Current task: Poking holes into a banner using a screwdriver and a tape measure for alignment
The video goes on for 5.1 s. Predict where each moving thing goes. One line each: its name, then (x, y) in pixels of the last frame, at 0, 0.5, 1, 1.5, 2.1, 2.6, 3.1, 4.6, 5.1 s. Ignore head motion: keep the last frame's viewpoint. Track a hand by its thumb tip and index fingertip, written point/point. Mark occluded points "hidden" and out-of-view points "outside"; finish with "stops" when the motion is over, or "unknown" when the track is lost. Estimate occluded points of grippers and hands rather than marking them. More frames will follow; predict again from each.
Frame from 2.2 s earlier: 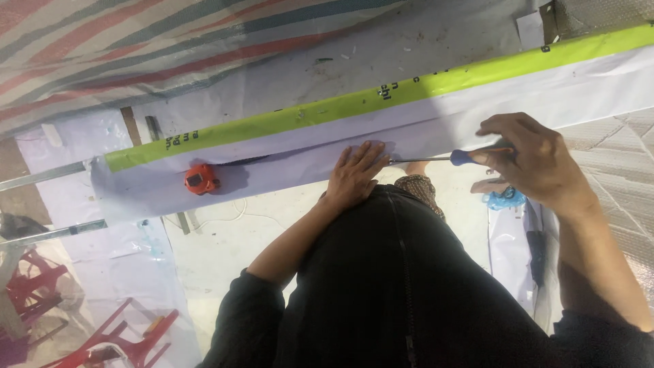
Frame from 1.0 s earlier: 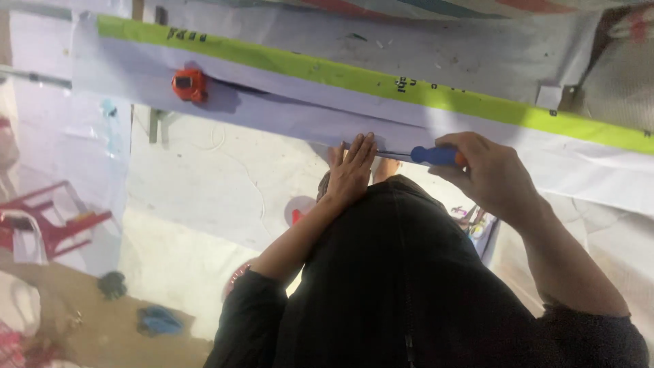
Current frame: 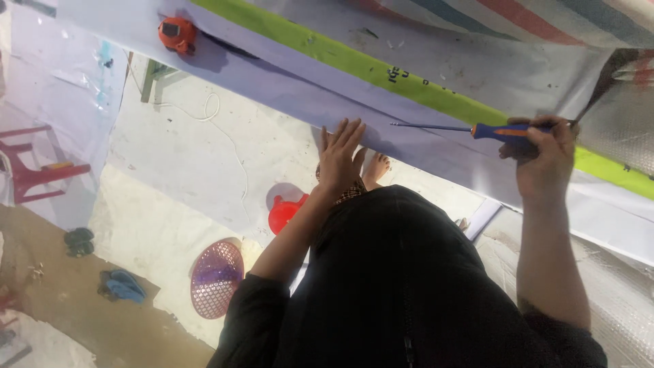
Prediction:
blue and orange screwdriver: (478, 131) (462, 145) (469, 162) stops
orange tape measure: (177, 35) (177, 35) (177, 35) (177, 35) (211, 46) (450, 126) (527, 174) hidden hidden
white and lime green banner: (373, 104) (373, 104) (373, 104) (373, 104) (373, 104) (373, 104) (373, 104) (292, 74) (290, 74)
left hand: (365, 148)/(364, 125) (381, 104)/(384, 66) (378, 126)/(381, 95) (369, 120)/(373, 98) (230, 67)/(207, 24) (232, 51)/outside (134, 19)/(108, 8) outside outside
right hand: (528, 134)/(535, 124) (477, 150)/(493, 132) (391, 79)/(400, 64) (396, 84)/(401, 72) (277, 82)/(286, 53) (442, 122)/(472, 125) (534, 168)/(530, 164) (220, 46)/(220, 21) (220, 37)/(217, 31)

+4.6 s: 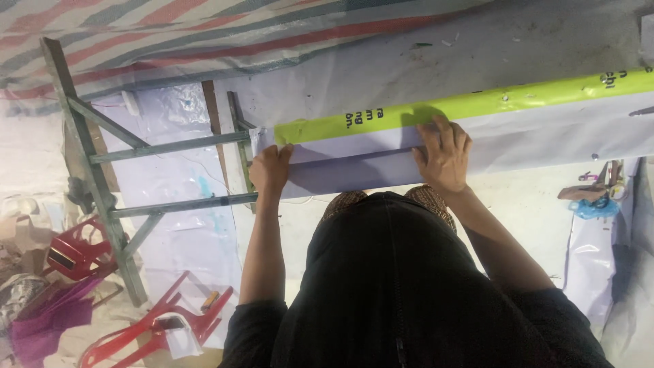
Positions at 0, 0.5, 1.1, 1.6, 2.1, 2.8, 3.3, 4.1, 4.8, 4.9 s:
left hand: (289, 146)/(281, 164) (295, 149)/(281, 163) (296, 147)/(283, 161) (296, 148)/(281, 163) (294, 149)/(281, 163) (293, 146)/(280, 165) (278, 135)/(280, 146) (288, 155)/(281, 167) (330, 177)/(318, 146) (333, 178)/(319, 147)
right hand: (416, 146)/(420, 126) (419, 139)/(412, 135) (405, 124)/(412, 117) (406, 120)/(413, 120) (401, 125)/(412, 123) (442, 82)/(437, 78) (400, 136)/(398, 126) (399, 141)/(402, 148) (409, 151)/(411, 152) (527, 138)/(517, 135)

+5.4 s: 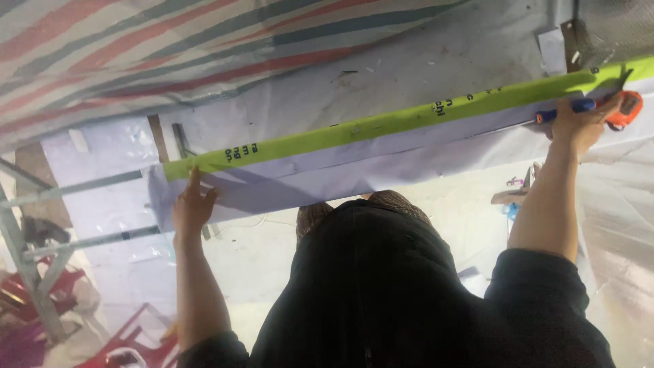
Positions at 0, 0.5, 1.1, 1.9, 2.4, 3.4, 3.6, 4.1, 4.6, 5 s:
blue and orange screwdriver: (541, 119) (421, 130) (226, 149) (143, 179) (64, 184) (44, 189) (54, 187) (67, 194) (97, 191) (187, 191)
left hand: (213, 190)/(195, 164) (221, 197)/(209, 175) (222, 214)/(207, 189) (199, 201)/(181, 170) (203, 205)/(185, 174) (196, 221)/(186, 194) (155, 218)/(140, 203) (169, 212)/(171, 217) (157, 202)/(126, 191) (201, 201)/(183, 175)

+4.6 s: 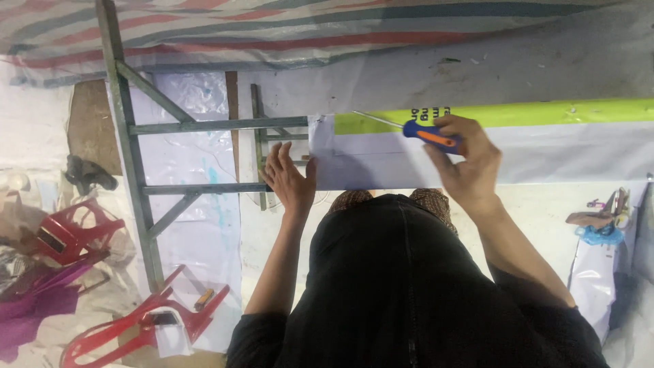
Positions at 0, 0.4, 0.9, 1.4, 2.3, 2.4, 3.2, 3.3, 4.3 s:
blue and orange screwdriver: (411, 129) (478, 149) (481, 168) (580, 179) (605, 208) (561, 198) (528, 161) (528, 160) (507, 173)
white and lime green banner: (506, 143) (506, 143) (506, 143) (506, 143) (506, 143) (506, 143) (530, 143) (530, 141) (520, 144)
left hand: (317, 161)/(293, 143) (365, 169)/(360, 136) (390, 156)/(386, 119) (374, 185)/(379, 155) (346, 154)/(355, 145) (348, 151)/(351, 150) (345, 125)/(345, 125) (345, 126)/(345, 125) (342, 146)/(345, 147)
right hand: (426, 141)/(444, 133) (500, 160)/(522, 153) (504, 175)/(515, 167) (629, 195)/(647, 193) (587, 186)/(598, 181) (539, 181)/(549, 177) (470, 138)/(475, 138) (471, 135)/(475, 139) (467, 148)/(466, 159)

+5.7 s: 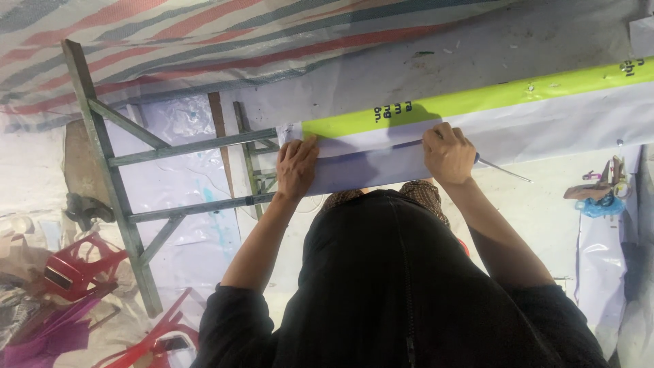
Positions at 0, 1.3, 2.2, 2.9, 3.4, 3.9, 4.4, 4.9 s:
blue and orange screwdriver: (476, 157) (319, 120) (312, 128) (318, 127) (337, 133) (370, 130) (460, 181) (524, 218)
left hand: (313, 152)/(317, 152) (308, 154)/(312, 158) (312, 155)/(315, 158) (312, 155)/(316, 157) (314, 156)/(316, 160) (313, 158)/(316, 161) (317, 161)/(319, 161) (360, 151)/(361, 147)
right hand: (432, 136)/(432, 146) (320, 86)/(322, 98) (309, 104)/(314, 114) (319, 100)/(324, 113) (339, 97)/(344, 113) (389, 96)/(388, 112) (517, 149)/(519, 135) (469, 182)/(470, 174)

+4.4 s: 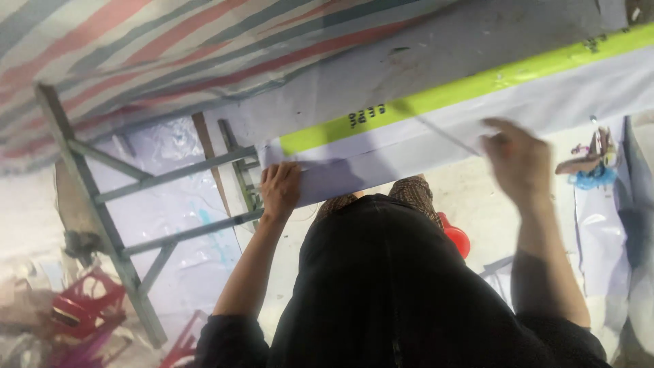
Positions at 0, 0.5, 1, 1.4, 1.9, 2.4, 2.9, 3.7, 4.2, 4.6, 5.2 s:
blue and orange screwdriver: (435, 176) (506, 203) (582, 206) outside outside outside outside outside outside outside outside
left hand: (296, 171)/(298, 171) (336, 158)/(336, 153) (407, 121)/(406, 90) (498, 133)/(506, 98) (592, 133)/(609, 115) (568, 135)/(598, 113) (566, 136)/(599, 113) (571, 130)/(599, 114) (584, 127)/(604, 113) (564, 136)/(592, 115) (545, 95)/(570, 50)
right hand: (487, 138)/(487, 123) (448, 174)/(448, 166) (525, 168)/(521, 159) (605, 154)/(599, 146) outside outside outside outside outside outside outside

